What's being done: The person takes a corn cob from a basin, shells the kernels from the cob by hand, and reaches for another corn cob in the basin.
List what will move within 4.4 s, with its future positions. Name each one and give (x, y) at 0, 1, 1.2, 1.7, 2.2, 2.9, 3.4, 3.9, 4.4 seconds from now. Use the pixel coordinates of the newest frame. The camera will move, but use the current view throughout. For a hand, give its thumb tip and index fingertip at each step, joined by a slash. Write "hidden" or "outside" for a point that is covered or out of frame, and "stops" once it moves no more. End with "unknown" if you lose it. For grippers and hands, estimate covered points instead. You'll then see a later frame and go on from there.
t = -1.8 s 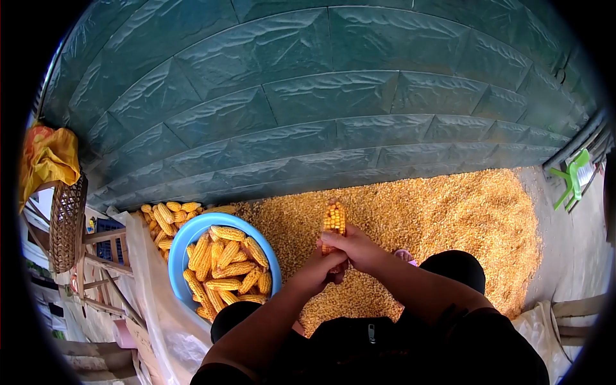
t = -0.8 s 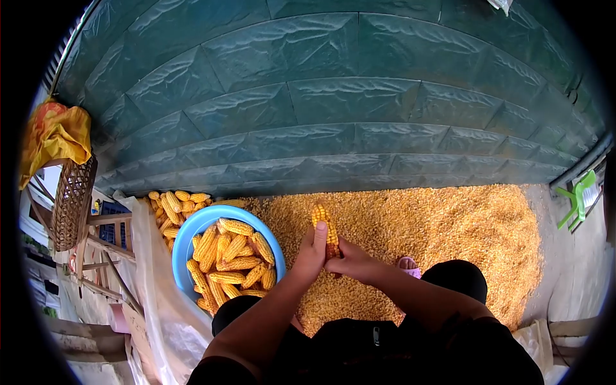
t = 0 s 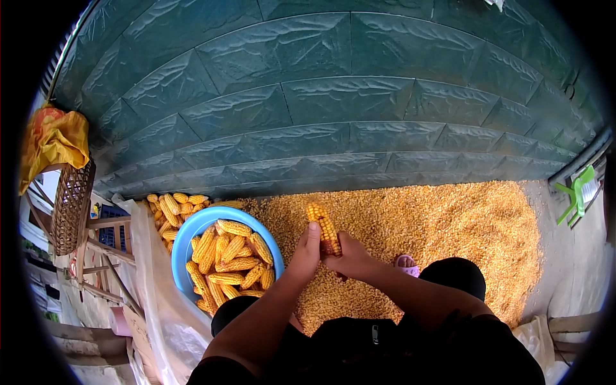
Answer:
left hand: (312, 223)/(328, 232) (323, 226)/(329, 232) (325, 229)/(327, 232) (324, 227)/(329, 238) (330, 229)/(334, 236) (317, 224)/(328, 239) (316, 223)/(332, 232) (327, 230)/(335, 235) (317, 225)/(334, 236)
right hand: (324, 260)/(330, 251) (328, 258)/(327, 253) (329, 258)/(329, 252) (323, 265)/(337, 253) (327, 260)/(328, 252) (329, 264)/(338, 251) (329, 264)/(328, 254) (326, 271)/(325, 266) (335, 271)/(333, 278)

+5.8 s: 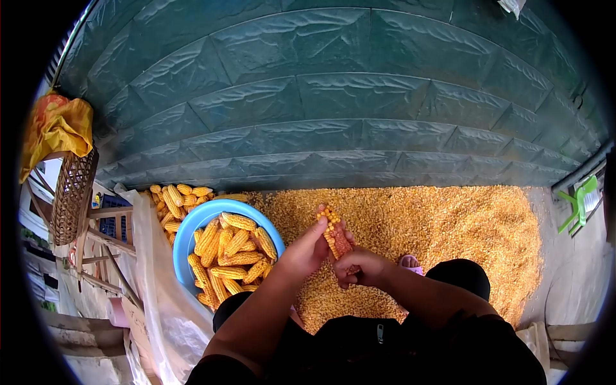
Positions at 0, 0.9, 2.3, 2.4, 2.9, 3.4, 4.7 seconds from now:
left hand: (324, 219)/(342, 223) (324, 217)/(342, 221) (333, 225)/(334, 213) (334, 225)/(334, 212) (327, 220)/(335, 214) (329, 225)/(336, 212) (318, 218)/(333, 224)

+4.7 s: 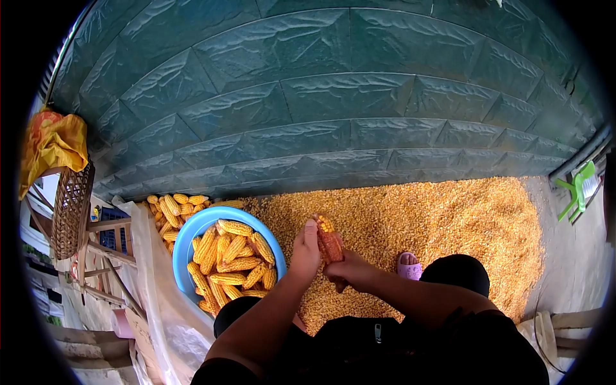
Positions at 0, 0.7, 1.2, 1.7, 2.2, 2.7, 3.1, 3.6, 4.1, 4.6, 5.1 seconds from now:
left hand: (310, 221)/(326, 226) (316, 221)/(324, 225) (308, 219)/(325, 224) (299, 221)/(321, 232) (296, 216)/(318, 225) (299, 219)/(322, 221) (301, 221)/(321, 230) (295, 219)/(312, 228) (306, 224)/(317, 226) (309, 223)/(318, 216) (311, 227)/(328, 224)
right hand: (327, 273)/(328, 272) (327, 266)/(328, 261) (328, 265)/(333, 248) (319, 280)/(335, 240) (323, 273)/(332, 253) (326, 267)/(335, 249) (324, 282)/(338, 260) (326, 276)/(336, 255) (328, 274)/(333, 255) (326, 271)/(323, 255) (323, 280)/(320, 264)

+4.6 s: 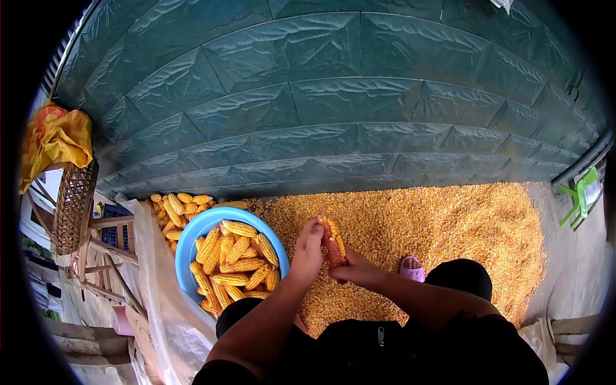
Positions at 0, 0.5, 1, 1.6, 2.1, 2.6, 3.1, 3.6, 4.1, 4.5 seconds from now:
left hand: (316, 226)/(325, 219) (317, 229)/(334, 227) (319, 232)/(336, 231) (315, 227)/(332, 228) (317, 224)/(332, 230) (317, 226)/(323, 235) (331, 230)/(329, 230) (318, 223)/(329, 227) (313, 222)/(329, 228) (311, 224)/(322, 238)
right hand: (331, 273)/(329, 258) (328, 282)/(325, 266) (329, 284)/(323, 264) (328, 280)/(328, 259) (329, 283)/(344, 251) (329, 282)/(334, 261) (334, 275)/(336, 257) (333, 272)/(339, 253) (332, 271)/(342, 252) (341, 272)/(351, 255)

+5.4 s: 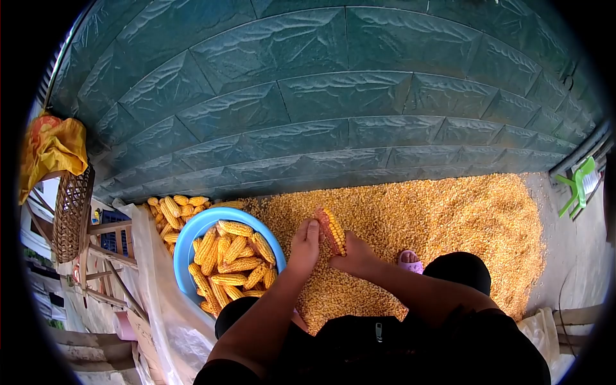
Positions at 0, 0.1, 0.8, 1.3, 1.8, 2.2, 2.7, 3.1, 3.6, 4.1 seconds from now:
left hand: (314, 222)/(323, 224) (315, 221)/(317, 220) (312, 223)/(337, 231) (317, 223)/(330, 235) (320, 225)/(336, 230) (326, 234)/(336, 237) (326, 230)/(340, 229) (333, 235)/(339, 233) (332, 238)/(335, 230) (315, 224)/(332, 227)
right hand: (334, 259)/(344, 244) (335, 259)/(347, 243) (330, 240)/(327, 243) (333, 243)/(326, 249) (341, 227)/(335, 237) (337, 233)/(339, 240) (344, 224)/(338, 234) (341, 228)/(335, 233) (341, 228)/(338, 236) (337, 232)/(334, 237)

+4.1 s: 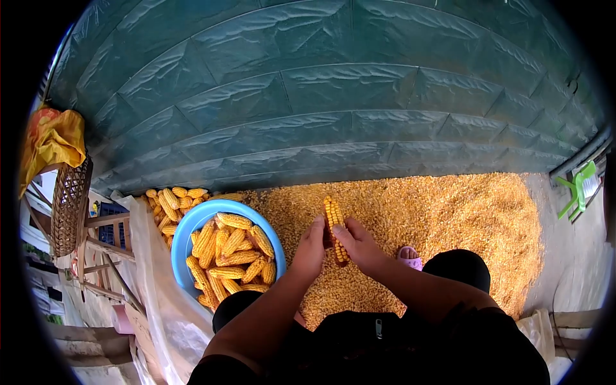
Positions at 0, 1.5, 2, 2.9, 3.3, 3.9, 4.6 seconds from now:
partly shelled yellow corn cob: (336, 230) (329, 240) (328, 239) (326, 238) (329, 235) (331, 237) (335, 236)
left hand: (316, 218)/(333, 221) (310, 215)/(321, 218) (305, 213)/(319, 225) (309, 210)/(319, 222) (312, 215)/(320, 215) (316, 219)/(325, 227) (320, 221)/(329, 227)
right hand: (338, 227)/(334, 231) (330, 245)/(331, 250) (333, 239)/(326, 245) (326, 247)/(335, 251) (335, 235)/(331, 241) (337, 234)/(327, 241) (342, 226)/(329, 237)

